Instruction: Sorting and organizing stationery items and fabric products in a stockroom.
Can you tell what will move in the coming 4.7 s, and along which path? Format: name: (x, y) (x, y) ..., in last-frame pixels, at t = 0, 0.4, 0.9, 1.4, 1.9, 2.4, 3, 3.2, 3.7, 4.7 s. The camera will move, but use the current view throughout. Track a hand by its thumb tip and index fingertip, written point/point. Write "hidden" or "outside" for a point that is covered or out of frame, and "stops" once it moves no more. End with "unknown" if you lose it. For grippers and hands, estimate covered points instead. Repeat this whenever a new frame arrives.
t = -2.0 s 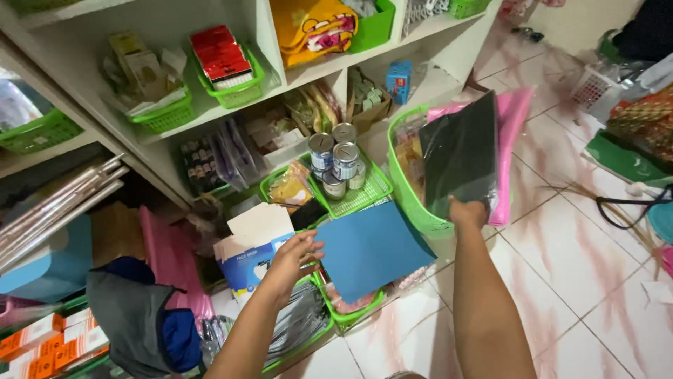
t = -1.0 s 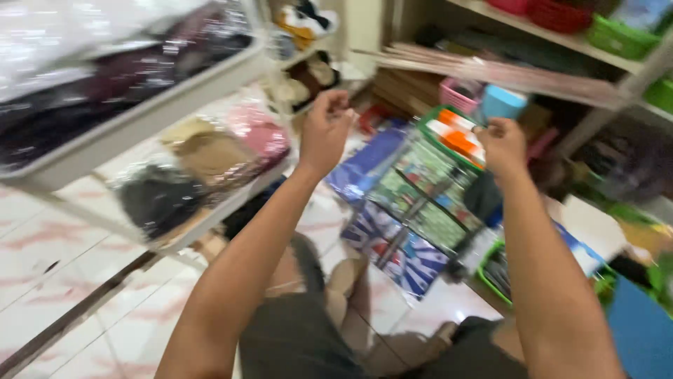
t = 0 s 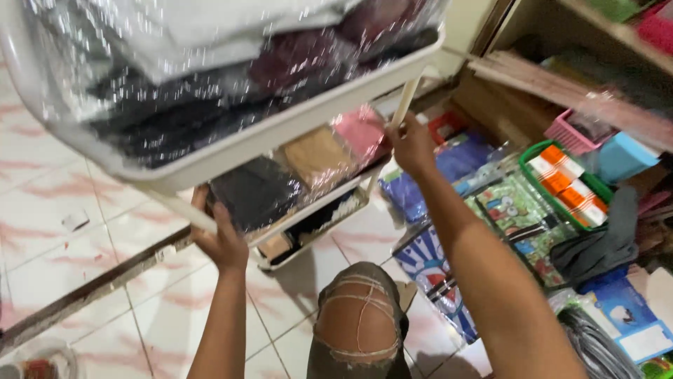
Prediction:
white three-tier rolling cart: (268, 142) (294, 134) (289, 135) (290, 116) stops
banded bundle of black socks: (328, 214) (328, 214) (328, 214) (328, 214) (339, 180) (340, 189) (358, 188) (406, 193) (586, 212) (565, 192)
left hand: (219, 203)/(206, 188) (238, 178)/(224, 163) (221, 172)/(209, 156) (291, 222)/(275, 204) (333, 198)/(334, 175) (330, 180)/(332, 164) (361, 202)/(348, 182) (391, 187)/(383, 179) (546, 150)/(567, 173) (563, 202)/(573, 210)
right hand: (388, 129)/(395, 122) (406, 110)/(412, 106) (400, 113)/(410, 110) (447, 172)/(456, 147) (496, 206)/(499, 189) (511, 227)/(510, 213) (507, 236)/(507, 223) (504, 237)/(506, 221) (664, 252)/(608, 221) (619, 259)/(661, 241)

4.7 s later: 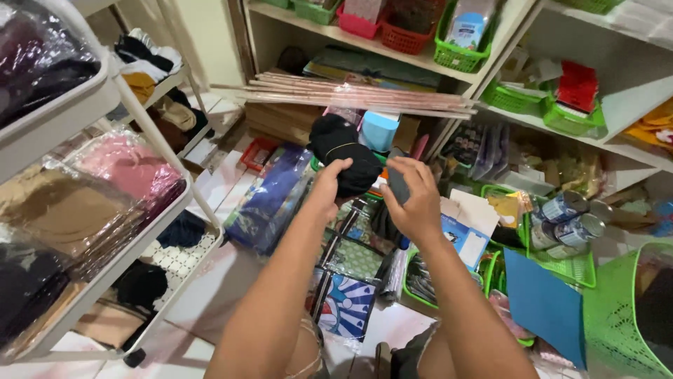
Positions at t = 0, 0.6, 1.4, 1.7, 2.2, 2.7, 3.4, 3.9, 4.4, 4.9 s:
banded bundle of black socks: (345, 153) (360, 164) (350, 158) (363, 167) (364, 170) (376, 170) (369, 167) (374, 168) (364, 168) (379, 170)
left hand: (348, 161)/(360, 162) (362, 186)/(365, 177) (351, 178)/(356, 169) (360, 177)/(366, 175) (364, 173)/(373, 176) (371, 181)/(377, 180) (370, 179)/(377, 178) (372, 183)/(377, 180) (362, 173)/(369, 174) (377, 185)/(380, 184)
right hand: (383, 183)/(395, 159) (390, 180)/(385, 180) (375, 195)/(375, 185) (400, 183)/(393, 181) (375, 196)/(380, 191) (408, 170)/(413, 172) (382, 194)/(387, 191) (407, 170)/(408, 175) (376, 201)/(381, 192) (413, 178)/(411, 181)

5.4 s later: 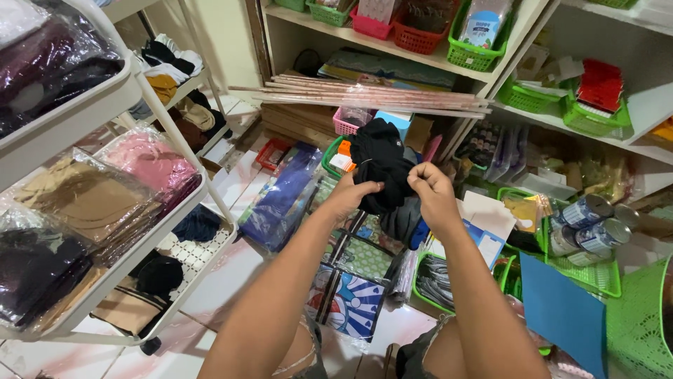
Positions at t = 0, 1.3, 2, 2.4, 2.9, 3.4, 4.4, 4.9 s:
left hand: (379, 185)/(382, 178) (366, 179)/(377, 182) (373, 176)/(380, 178) (369, 180)/(383, 185) (374, 185)/(385, 176) (372, 184)/(382, 176) (376, 183)/(384, 181) (378, 179)/(384, 179)
right hand: (409, 179)/(410, 183) (399, 183)/(403, 176) (390, 189)/(396, 181) (415, 182)/(404, 181) (384, 200)/(390, 187) (405, 176)/(408, 177) (405, 179)/(412, 169) (384, 203)/(389, 190)

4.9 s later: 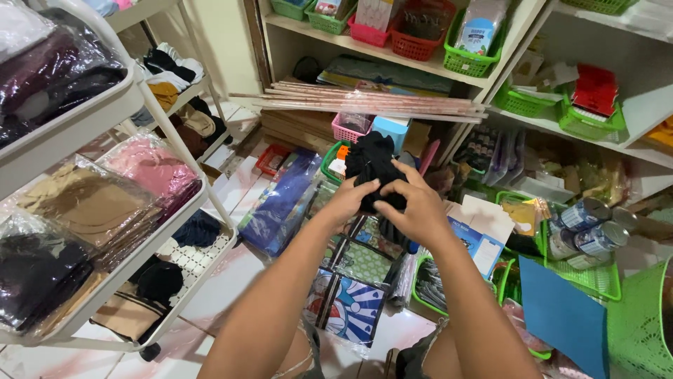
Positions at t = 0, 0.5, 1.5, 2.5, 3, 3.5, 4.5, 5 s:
right hand: (381, 205)/(386, 192) (404, 182)/(405, 191) (400, 183)/(414, 176) (406, 179)/(407, 188) (393, 190)/(403, 176) (384, 200)/(389, 189) (383, 195)/(391, 185) (398, 192)/(395, 187)

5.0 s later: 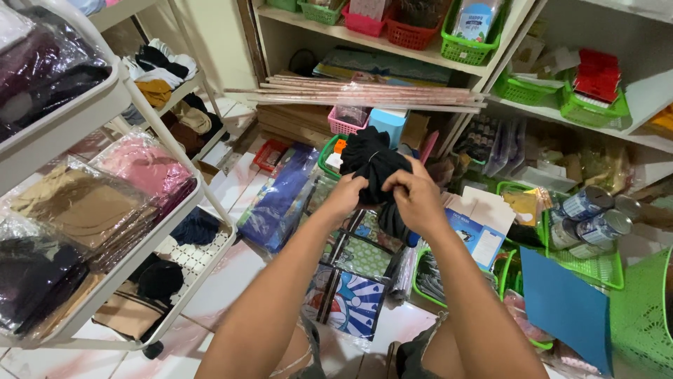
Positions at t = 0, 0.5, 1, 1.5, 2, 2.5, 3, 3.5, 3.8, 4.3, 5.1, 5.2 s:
banded bundle of black socks: (373, 163) (374, 166) (371, 163) (376, 166) (379, 171) (370, 164) (378, 167) (371, 169) (404, 158) (361, 166) (345, 178) (346, 182)
left hand: (365, 183)/(375, 183) (364, 181)/(375, 182) (368, 178)/(377, 181) (364, 179)/(380, 184) (365, 180)/(382, 186) (368, 174)/(379, 184) (367, 170)/(381, 181) (376, 170)/(391, 185) (389, 179)/(390, 186) (352, 149)/(327, 143) (345, 165)/(314, 142) (348, 171)/(319, 145)
right hand: (395, 186)/(393, 181) (390, 183)/(399, 178) (385, 195)/(381, 182) (389, 187)/(394, 183) (400, 183)/(403, 182) (377, 202)/(378, 187) (405, 172)/(411, 171) (375, 195)/(389, 171) (435, 167)/(438, 159) (405, 178)/(399, 165) (373, 176)/(368, 157) (349, 183)/(346, 169)

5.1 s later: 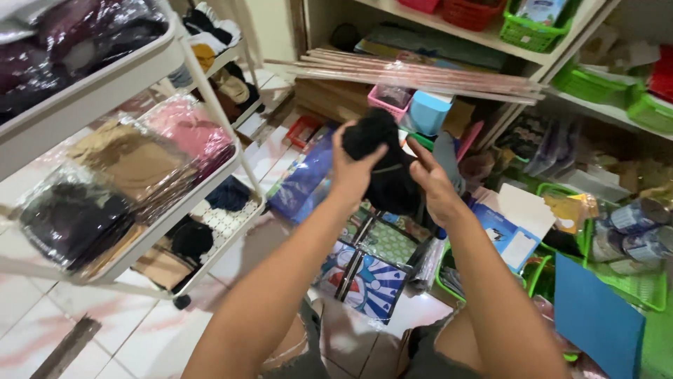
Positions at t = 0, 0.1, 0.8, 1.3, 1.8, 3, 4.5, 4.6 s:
banded bundle of black socks: (383, 163) (383, 168) (351, 170) (330, 197) (278, 205) hidden (216, 230) (216, 230)
bundle of navy socks: (228, 194) (228, 194) (228, 194) (228, 194) hidden hidden (258, 205) (263, 207)
left hand: (385, 150)/(355, 122) (387, 157)/(360, 127) (368, 172)/(311, 142) (285, 146)/(283, 170) (257, 188)/(245, 180) (172, 224)/(172, 224) (201, 210)/(187, 211) (205, 210)/(189, 212)
right hand: (413, 164)/(409, 144) (387, 169)/(385, 155) (352, 171)/(356, 156) (335, 185)/(334, 177) (286, 190)/(285, 187) (225, 240)/(227, 227) (261, 199)/(279, 200) (271, 199)/(285, 203)

